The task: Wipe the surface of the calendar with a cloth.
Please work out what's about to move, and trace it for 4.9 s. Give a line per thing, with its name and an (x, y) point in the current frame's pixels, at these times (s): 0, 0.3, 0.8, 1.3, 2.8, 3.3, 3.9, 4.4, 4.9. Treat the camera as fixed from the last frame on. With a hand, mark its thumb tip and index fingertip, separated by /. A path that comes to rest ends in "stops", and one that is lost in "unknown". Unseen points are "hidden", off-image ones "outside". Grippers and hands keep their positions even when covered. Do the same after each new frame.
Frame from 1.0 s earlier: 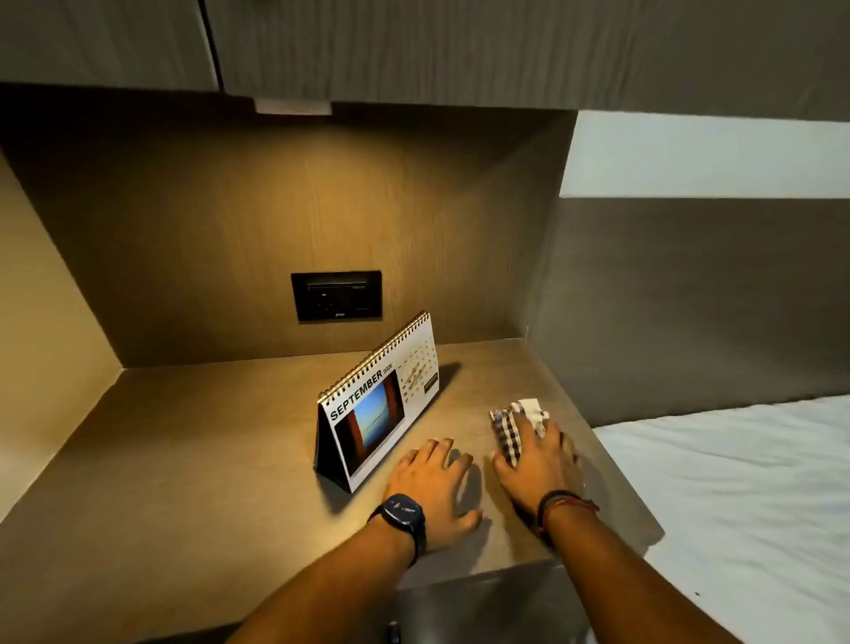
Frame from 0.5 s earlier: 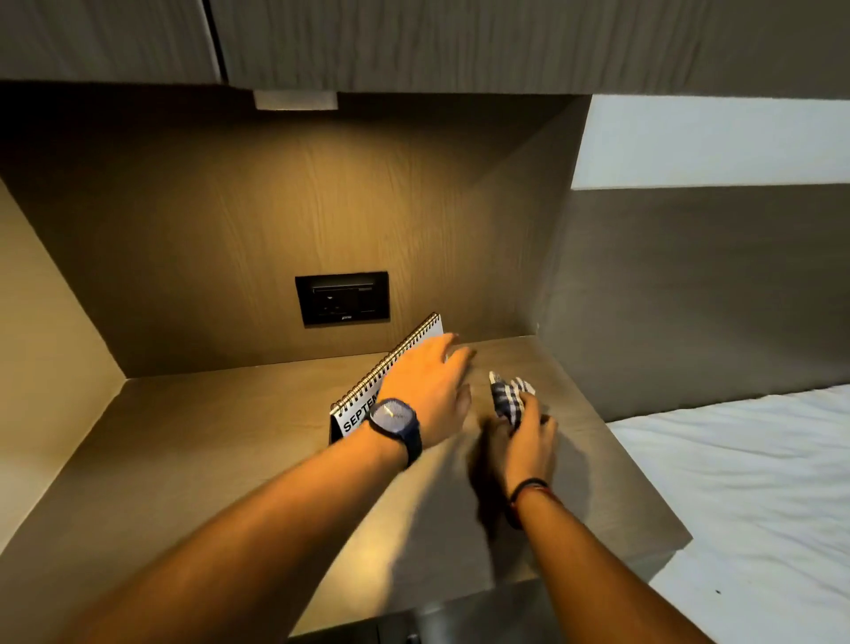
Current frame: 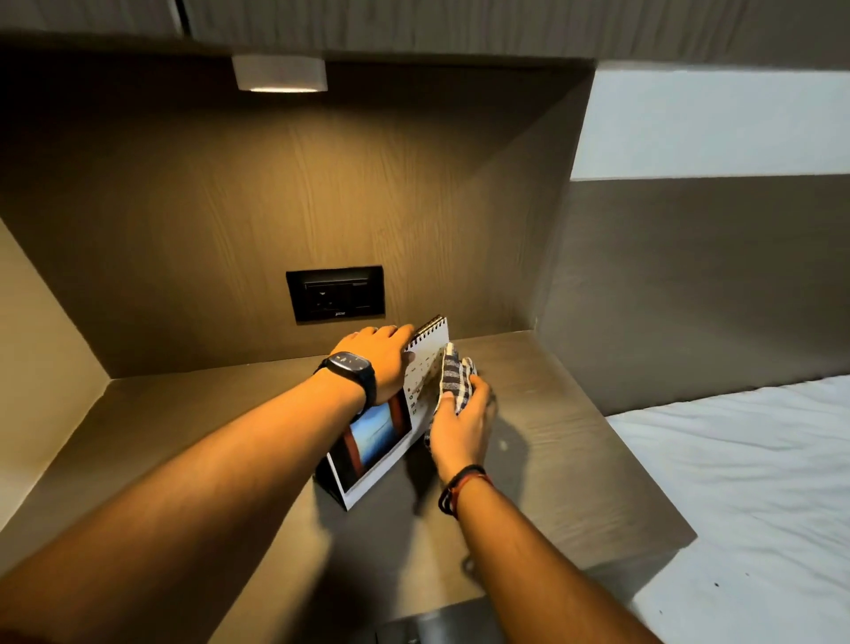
spiral-bound desk calendar: (392, 410) (375, 424) (364, 432) (363, 432) (371, 431) (367, 430) stops
checkered cloth: (456, 380) (443, 403) (420, 404) (397, 405) (404, 414) (393, 425) (395, 414) (392, 425) (396, 415)
left hand: (409, 352)/(409, 326) (389, 362)/(397, 328) (388, 371)/(402, 332) (387, 369)/(401, 331) (396, 372)/(404, 330) (392, 375)/(400, 332) (393, 374)/(402, 332) (386, 371)/(398, 330) (386, 373)/(398, 329)
right hand: (451, 394)/(468, 374) (432, 419)/(467, 388) (401, 425)/(436, 392) (376, 446)/(403, 392) (393, 459)/(417, 395) (377, 480)/(398, 405) (383, 463)/(403, 398) (386, 471)/(403, 407) (387, 455)/(411, 401)

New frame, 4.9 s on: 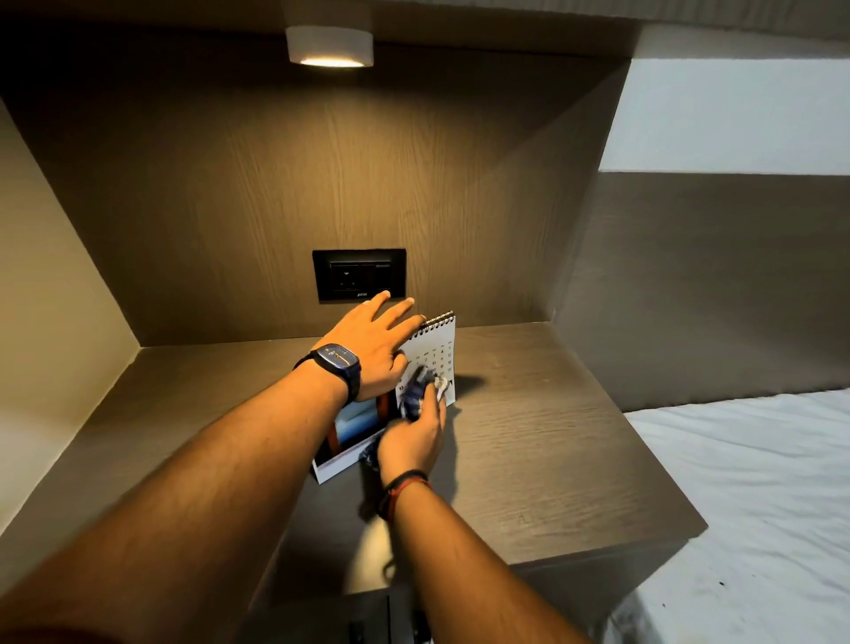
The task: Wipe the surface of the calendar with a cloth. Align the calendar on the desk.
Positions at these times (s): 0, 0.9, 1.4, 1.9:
checkered cloth: (417, 392) (529, 424) (527, 433) (549, 429)
left hand: (408, 351)/(421, 309) (518, 482)/(510, 407) (502, 495)/(467, 425) (369, 411)/(284, 375)
right hand: (405, 430)/(431, 381) (520, 458)/(524, 403) (509, 445)/(532, 399) (435, 347)/(464, 328)

